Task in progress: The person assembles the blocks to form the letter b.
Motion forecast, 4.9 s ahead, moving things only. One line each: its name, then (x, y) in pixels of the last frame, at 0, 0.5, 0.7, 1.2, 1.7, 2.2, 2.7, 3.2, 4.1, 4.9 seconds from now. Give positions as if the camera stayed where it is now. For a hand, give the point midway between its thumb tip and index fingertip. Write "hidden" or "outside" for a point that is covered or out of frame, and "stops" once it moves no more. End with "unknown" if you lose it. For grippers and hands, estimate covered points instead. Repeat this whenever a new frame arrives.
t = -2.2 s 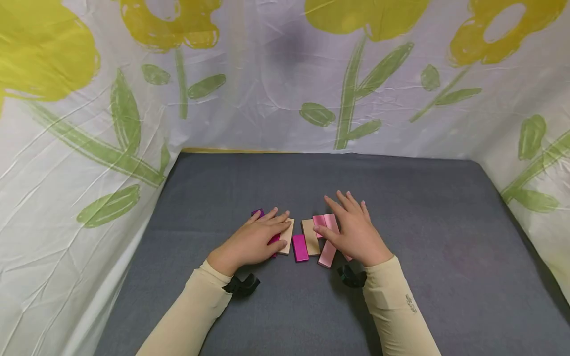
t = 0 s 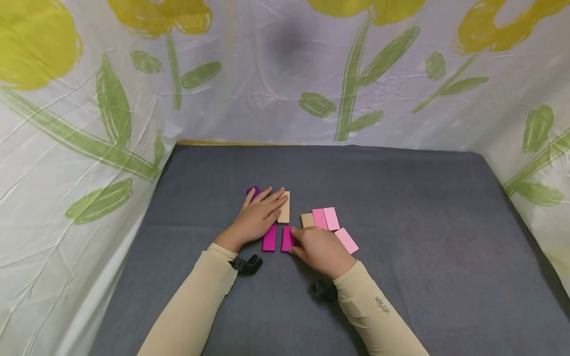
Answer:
plain wooden block: (307, 222) (307, 222) (307, 222) (307, 222) (307, 222) (304, 234) (304, 241) (304, 254) (291, 273) (279, 272)
right hand: (284, 241) (280, 239) (279, 238) (279, 237) (284, 230) (305, 234) (301, 243) (299, 257) (286, 275) (273, 275)

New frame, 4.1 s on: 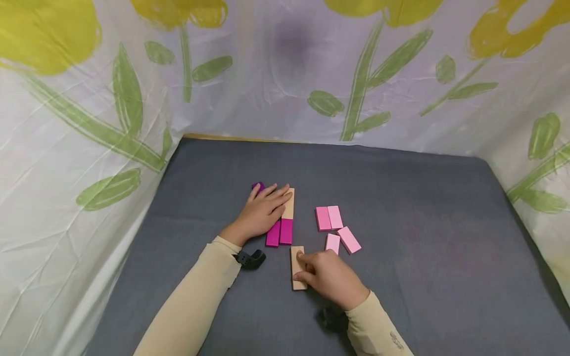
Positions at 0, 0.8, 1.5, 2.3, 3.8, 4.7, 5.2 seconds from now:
plain wooden block: (298, 268) (286, 267) stops
light pink block: (332, 244) (332, 244) (332, 244) (332, 244) (333, 245) (325, 257) (316, 268)
right hand: (289, 271) (276, 271) (276, 265) (277, 258) (320, 245) (313, 258) (305, 268)

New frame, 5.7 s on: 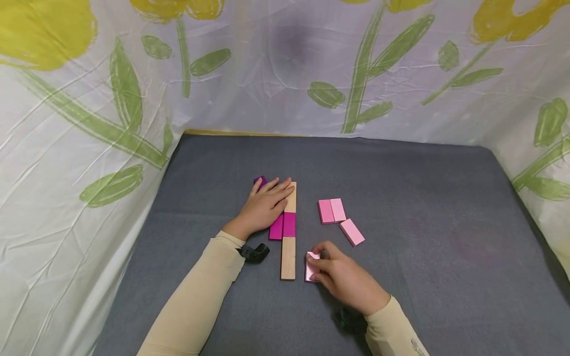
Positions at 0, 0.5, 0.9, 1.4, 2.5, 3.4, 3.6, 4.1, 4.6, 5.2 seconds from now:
light pink block: (313, 267) (310, 284) (307, 296) (296, 302) (288, 296) stops
right hand: (302, 268) (301, 284) (298, 302) (291, 309) (282, 303) (292, 280) (302, 264) (318, 222) (321, 214) (315, 220)

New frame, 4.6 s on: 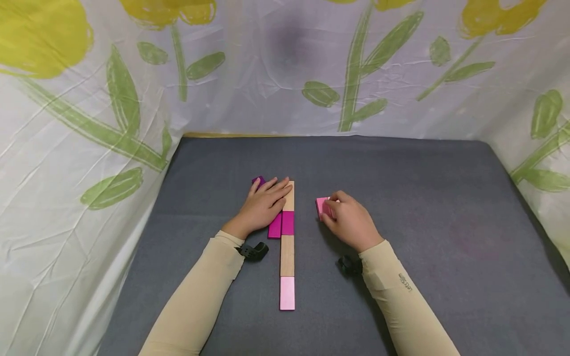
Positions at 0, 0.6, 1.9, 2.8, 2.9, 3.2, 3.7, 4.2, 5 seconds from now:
rose pink block: (323, 209) (321, 210) (307, 229) stops
right hand: (319, 212) (313, 218) (299, 230) (298, 231) (298, 231) (298, 231) (298, 231) (298, 231) (309, 219)

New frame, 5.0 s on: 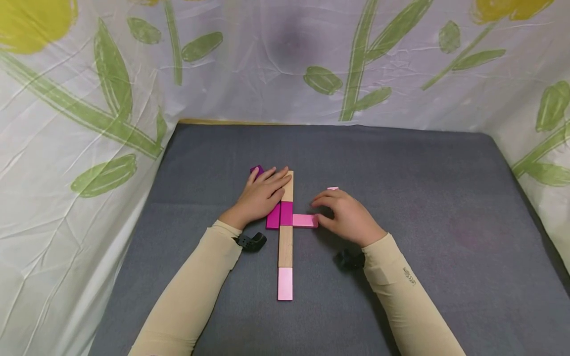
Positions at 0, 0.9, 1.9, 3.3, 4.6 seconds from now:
light pink block: (333, 189) (336, 198) (334, 208) (333, 229) (333, 229)
light pink block: (356, 219) (356, 219) (347, 237) (350, 259) (349, 259)
right hand: (309, 211) (327, 202) (327, 214) (328, 230) (328, 229)

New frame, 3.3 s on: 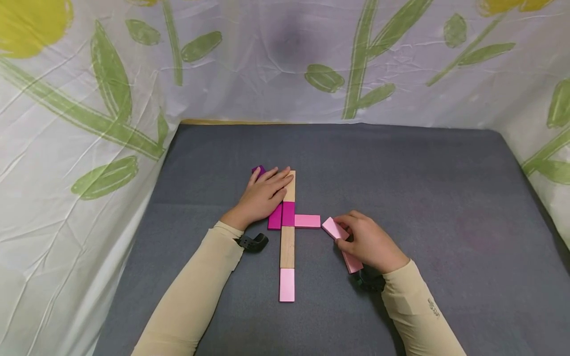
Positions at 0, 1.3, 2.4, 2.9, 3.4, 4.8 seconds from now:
right hand: (330, 231) (330, 230) (344, 251) (347, 251) (346, 249) (343, 242)

